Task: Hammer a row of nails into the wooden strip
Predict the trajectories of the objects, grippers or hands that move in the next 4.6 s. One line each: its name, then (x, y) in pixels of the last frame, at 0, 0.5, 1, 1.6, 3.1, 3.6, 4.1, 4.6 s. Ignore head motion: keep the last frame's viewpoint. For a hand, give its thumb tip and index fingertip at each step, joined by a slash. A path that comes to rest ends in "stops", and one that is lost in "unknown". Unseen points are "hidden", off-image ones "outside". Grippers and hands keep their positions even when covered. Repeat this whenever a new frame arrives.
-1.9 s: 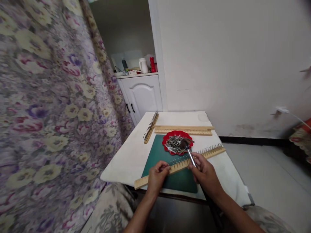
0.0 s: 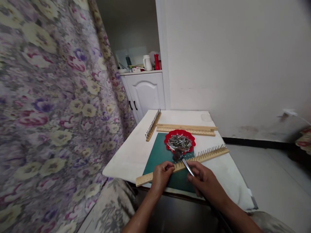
claw hammer: (189, 168) (195, 157) (195, 157) (197, 156) (194, 158) (193, 158) (191, 161) (182, 172)
left hand: (173, 168)/(174, 169) (170, 150)/(172, 151) (174, 148)/(174, 149) (173, 144)/(174, 146) (168, 161)/(167, 162) (169, 164)/(170, 166) stops
right hand: (188, 176)/(185, 165) (194, 163)/(192, 155) (194, 163)/(192, 155) (195, 160)/(193, 153) (190, 162)/(190, 154) (190, 163)/(190, 154) (188, 167)/(187, 158) (182, 179)/(177, 168)

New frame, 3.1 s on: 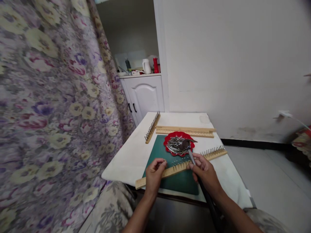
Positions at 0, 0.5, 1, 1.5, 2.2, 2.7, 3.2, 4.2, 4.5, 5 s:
claw hammer: (193, 159) (192, 159) (190, 162) (181, 173) (181, 174) (194, 157) (194, 157) (197, 156) (193, 159) (189, 163)
metal nail: (166, 163) (170, 166) (170, 166) (170, 168) (170, 168) hidden hidden hidden hidden hidden
metal nail: hidden hidden hidden hidden hidden hidden hidden hidden (186, 167) (180, 170)
left hand: (167, 163)/(167, 164) (169, 166)/(170, 168) (169, 167)/(171, 168) (169, 167)/(170, 170) (169, 167)/(170, 171) (168, 157)/(170, 157) (173, 148)/(174, 149) (181, 160)/(182, 162) (182, 170)/(184, 172) (177, 171)/(179, 174)
right hand: (189, 163)/(189, 155) (189, 164)/(189, 156) (187, 168)/(186, 159) (181, 180)/(177, 170) (181, 182)/(176, 170) (192, 161)/(191, 155) (192, 161)/(191, 155) (192, 159)/(193, 151) (191, 164)/(191, 154) (188, 169)/(187, 157)

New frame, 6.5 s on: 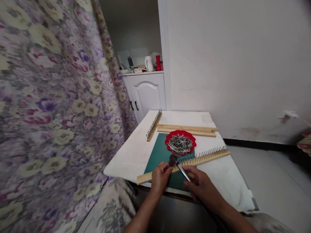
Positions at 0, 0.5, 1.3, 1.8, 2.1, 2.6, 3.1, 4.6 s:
claw hammer: (185, 173) (184, 175) (185, 171) (208, 154) (213, 151) (208, 150) (203, 153) (202, 152)
left hand: (171, 167)/(172, 172) (171, 168)/(171, 173) (171, 168)/(173, 171) (162, 176)/(162, 170) (165, 175)/(165, 171) (170, 175)/(169, 167) (165, 175)/(166, 171) (161, 170)/(161, 164)
right hand: (185, 181)/(180, 169) (185, 184)/(179, 171) (185, 178)/(181, 167) (206, 159)/(204, 150) (211, 155)/(210, 147) (207, 154)/(206, 146) (202, 156)/(201, 149) (200, 156)/(200, 148)

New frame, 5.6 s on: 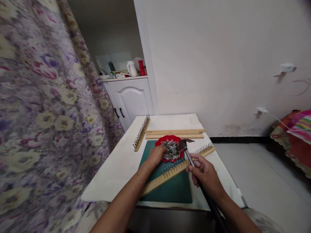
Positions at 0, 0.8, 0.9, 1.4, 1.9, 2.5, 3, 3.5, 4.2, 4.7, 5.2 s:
claw hammer: (190, 159) (186, 167) (185, 167) (182, 171) (180, 175) (177, 177) (171, 184) (173, 182) (171, 183) stops
metal nail: hidden (157, 169) (156, 170) (161, 176) stops
left hand: (164, 154)/(165, 155) (156, 168)/(157, 167) (156, 170)/(157, 171) (160, 177)/(161, 178) (161, 175)/(162, 177) (160, 176)/(162, 176) (160, 176)/(162, 178) (160, 176)/(162, 179) stops
right hand: (189, 165)/(187, 156) (184, 172)/(182, 162) (184, 173)/(182, 163) (181, 177)/(179, 167) (179, 181)/(177, 170) (177, 184)/(174, 173) (172, 193)/(167, 181) (173, 190)/(168, 177) (172, 192)/(167, 178) stops

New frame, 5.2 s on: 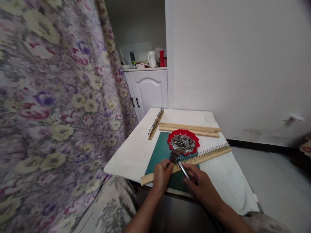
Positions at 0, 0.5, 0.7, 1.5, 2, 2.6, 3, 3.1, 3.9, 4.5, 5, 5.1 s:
claw hammer: (184, 170) (185, 170) (184, 172) (184, 172) (190, 166) (201, 155) (202, 154) (202, 154) (200, 160) (199, 162) (196, 166) (192, 169)
metal nail: hidden hidden hidden hidden hidden hidden hidden hidden (161, 159) (174, 167) stops
left hand: (172, 164)/(172, 168) (172, 165)/(172, 168) (172, 165)/(172, 169) (171, 165)/(172, 169) (172, 165)/(173, 167) (172, 148)/(175, 148) (176, 145)/(177, 146) (176, 145)/(177, 146) (162, 160)/(161, 160) (173, 167)/(174, 170) stops
right hand: (184, 179)/(180, 167) (185, 179)/(180, 167) (186, 180)/(180, 167) (185, 179)/(180, 167) (189, 172)/(186, 162) (200, 160)/(198, 152) (201, 158)/(199, 151) (201, 159)/(199, 151) (199, 164)/(197, 155) (197, 167)/(195, 158) (195, 172)/(192, 162) (192, 176)/(188, 166)

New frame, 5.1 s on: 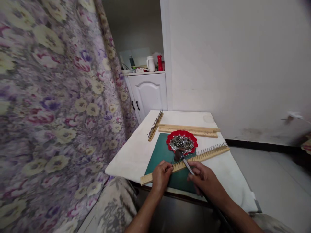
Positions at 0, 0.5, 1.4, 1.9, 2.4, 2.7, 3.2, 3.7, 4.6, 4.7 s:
claw hammer: (189, 168) (184, 173) (185, 171) (196, 157) (192, 161) (196, 158) (194, 160) (190, 162) stops
metal nail: hidden hidden hidden hidden hidden hidden (170, 156) (185, 171) (165, 164) (166, 165)
left hand: (172, 167)/(173, 171) (171, 168)/(171, 173) (171, 169)/(173, 171) (169, 149)/(171, 150) (174, 146)/(174, 147) (173, 145)/(174, 147) (172, 158)/(172, 157) (183, 174)/(186, 176) (164, 164)/(165, 166) (165, 164)/(166, 168)
right hand: (189, 174)/(185, 165) (185, 182)/(179, 170) (186, 178)/(182, 167) (195, 161)/(193, 154) (191, 165)/(188, 157) (194, 161)/(193, 154) (191, 164)/(191, 156) (187, 168)/(188, 157) stops

